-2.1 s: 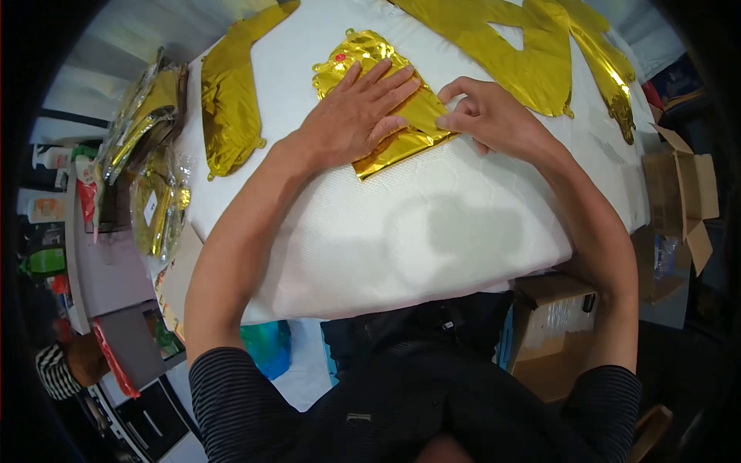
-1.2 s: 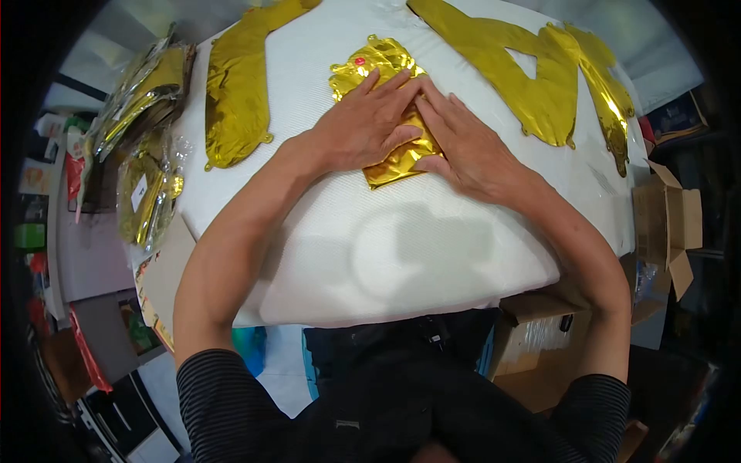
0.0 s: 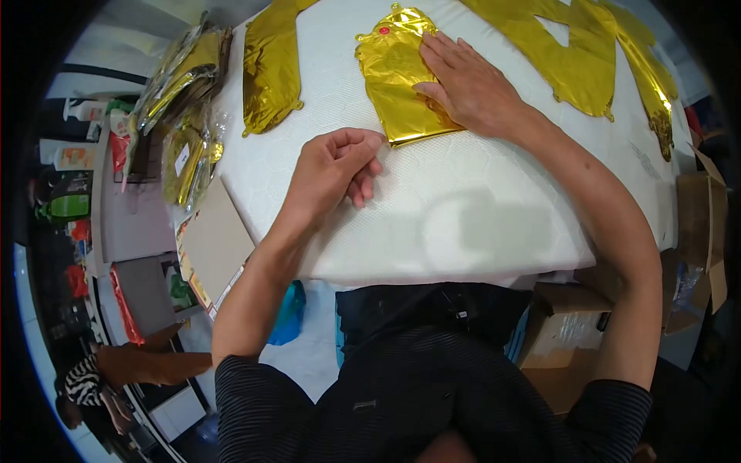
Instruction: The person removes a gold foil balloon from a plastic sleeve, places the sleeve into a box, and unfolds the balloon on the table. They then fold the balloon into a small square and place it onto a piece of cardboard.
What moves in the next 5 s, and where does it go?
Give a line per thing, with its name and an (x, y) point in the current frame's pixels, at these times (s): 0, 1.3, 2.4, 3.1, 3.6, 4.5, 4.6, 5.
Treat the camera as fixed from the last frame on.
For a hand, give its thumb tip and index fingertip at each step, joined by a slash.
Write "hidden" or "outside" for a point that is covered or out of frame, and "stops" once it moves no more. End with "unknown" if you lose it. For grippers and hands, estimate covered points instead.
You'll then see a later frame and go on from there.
left hand: (376, 139)/(379, 148) (396, 142)/(390, 159) (380, 79)/(367, 76) (380, 83)/(376, 72) (381, 61)/(388, 72) (384, 68)/(374, 66) (384, 69)/(372, 66) (375, 82)/(352, 60)

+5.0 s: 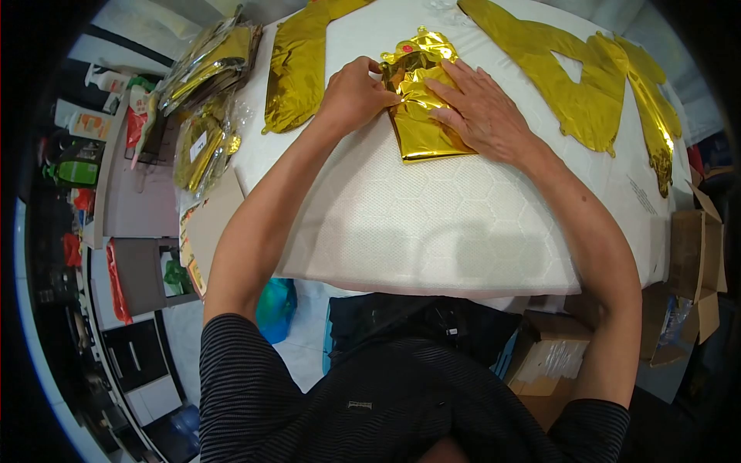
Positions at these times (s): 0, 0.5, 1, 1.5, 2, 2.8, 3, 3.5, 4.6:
gold foil balloon with red sticker: (430, 98) (429, 101) (439, 102) (440, 101) (437, 98) (446, 121) (436, 64) (427, 251) (431, 251)
left hand: (396, 99)/(376, 75) (426, 130)/(425, 81) (425, 131)/(414, 84) unknown
right hand: (434, 109)/(430, 78) (435, 110)/(431, 80) (474, 54)/(479, 56) (449, 70)/(464, 74) (454, 71)/(477, 81) (477, 102)/(491, 113) (481, 74)/(487, 85) (485, 262)/(478, 258) (481, 270)/(478, 261)

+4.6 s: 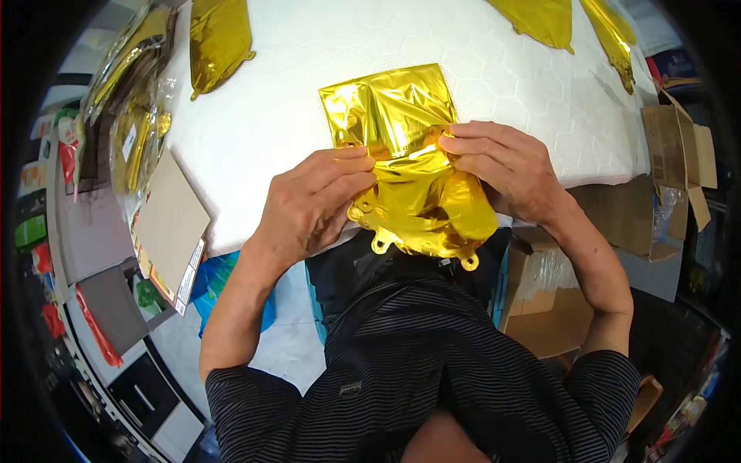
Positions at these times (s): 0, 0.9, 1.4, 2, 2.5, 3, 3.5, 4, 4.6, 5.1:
gold foil balloon with red sticker: (405, 162) (390, 119) (394, 124) stops
left hand: (346, 194)/(367, 177) (354, 161)/(328, 108) (359, 165)/(337, 109) (351, 158)/(337, 114) (355, 152)/(336, 109) (378, 129)/(405, 89) (375, 138)/(402, 105) (378, 143)/(401, 105) (379, 146)/(403, 114) (381, 146)/(397, 113)
right hand: (466, 173)/(462, 162) (447, 130)/(477, 137) (450, 137)/(474, 142) (447, 139)/(474, 142) (447, 141)/(474, 144) (452, 140)/(472, 143) (453, 146)/(473, 143) (444, 136)/(471, 142) (444, 142)/(473, 147) (449, 129)/(475, 132)

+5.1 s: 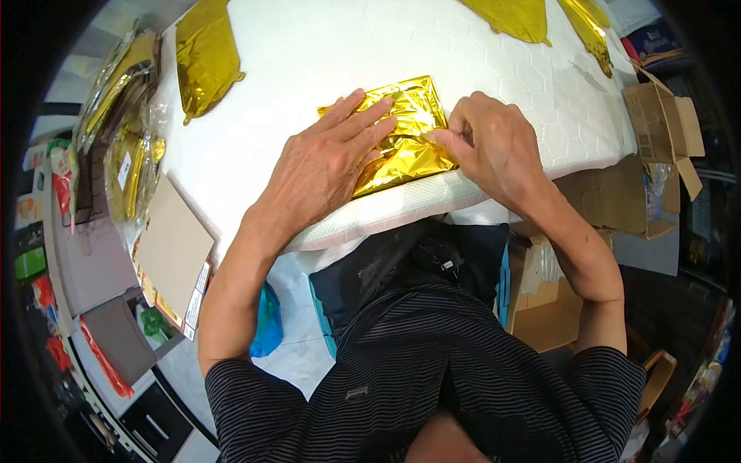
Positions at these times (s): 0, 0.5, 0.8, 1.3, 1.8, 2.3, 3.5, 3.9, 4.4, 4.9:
left hand: (376, 156)/(389, 122) (373, 157)/(392, 122) (373, 156)/(392, 120) (374, 154)/(388, 121) (318, 136)/(322, 93) (369, 246)/(367, 198) (359, 199)/(341, 185) (345, 205)/(321, 182) (325, 184)/(307, 159) (335, 179)/(319, 153)
right hand: (440, 133)/(465, 134) (452, 169)/(432, 118) (430, 225)/(426, 149) (385, 183)/(383, 96) (388, 176)/(387, 106) (387, 173)/(387, 106) (390, 169)/(385, 101) (395, 166)/(383, 102) stops

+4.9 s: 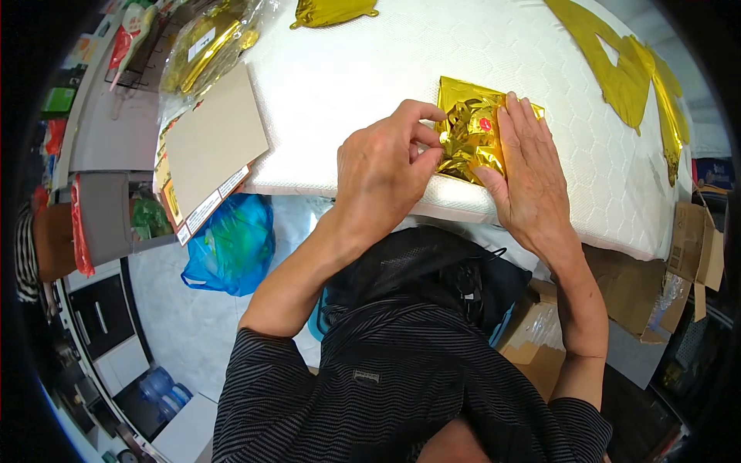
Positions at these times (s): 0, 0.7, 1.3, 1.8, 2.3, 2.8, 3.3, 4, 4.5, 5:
gold foil balloon with red sticker: (487, 135) (489, 136) (490, 137) (491, 137) (489, 136) (489, 133) (495, 139) (496, 139) (501, 135) (548, 151)
left hand: (433, 148)/(432, 116) (452, 151)/(442, 113) (430, 141)/(438, 106) (428, 137)/(459, 103) (478, 194)/(507, 108) (478, 196)/(487, 109) (480, 189)/(490, 107) (480, 185)/(488, 108) (493, 199)/(506, 153) (544, 124)/(520, 133)
right hand: (486, 166)/(504, 106) (480, 167)/(507, 109) (480, 169)/(508, 107) (480, 172)/(509, 109) (476, 172)/(508, 112) (477, 177)/(504, 109) (547, 181)/(561, 128) (520, 200)/(516, 167) (520, 190)/(522, 170) (603, 129)/(584, 114)

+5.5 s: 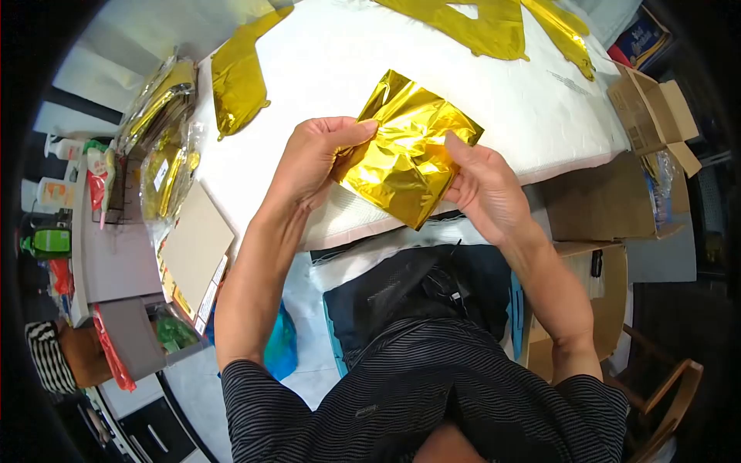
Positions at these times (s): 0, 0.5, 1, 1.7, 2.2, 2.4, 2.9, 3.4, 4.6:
gold foil balloon with red sticker: (405, 148) (456, 170) (475, 184) (486, 187) (521, 184) (508, 180) (443, 169) (436, 170) (437, 173)
gray-brown cardboard sheet: (195, 243) (195, 243) (195, 243) (195, 243) (195, 243) (195, 243) (195, 243) (207, 240) (214, 229)
left hand: (376, 123)/(379, 137) (429, 147)/(427, 162) (453, 162)/(450, 173) (445, 207)/(449, 201) (459, 146)/(460, 137) (431, 156)/(427, 151) (205, 253)/(195, 242) (185, 235)/(173, 222) (163, 228)/(165, 230)
right hand: (452, 133)/(419, 138) (467, 167)/(455, 152) (479, 183)/(473, 167) (489, 189)/(488, 168) (529, 185)/(526, 173) (516, 181)/(517, 162) (454, 165)/(450, 141) (445, 167)/(444, 143) (446, 169)/(447, 143)

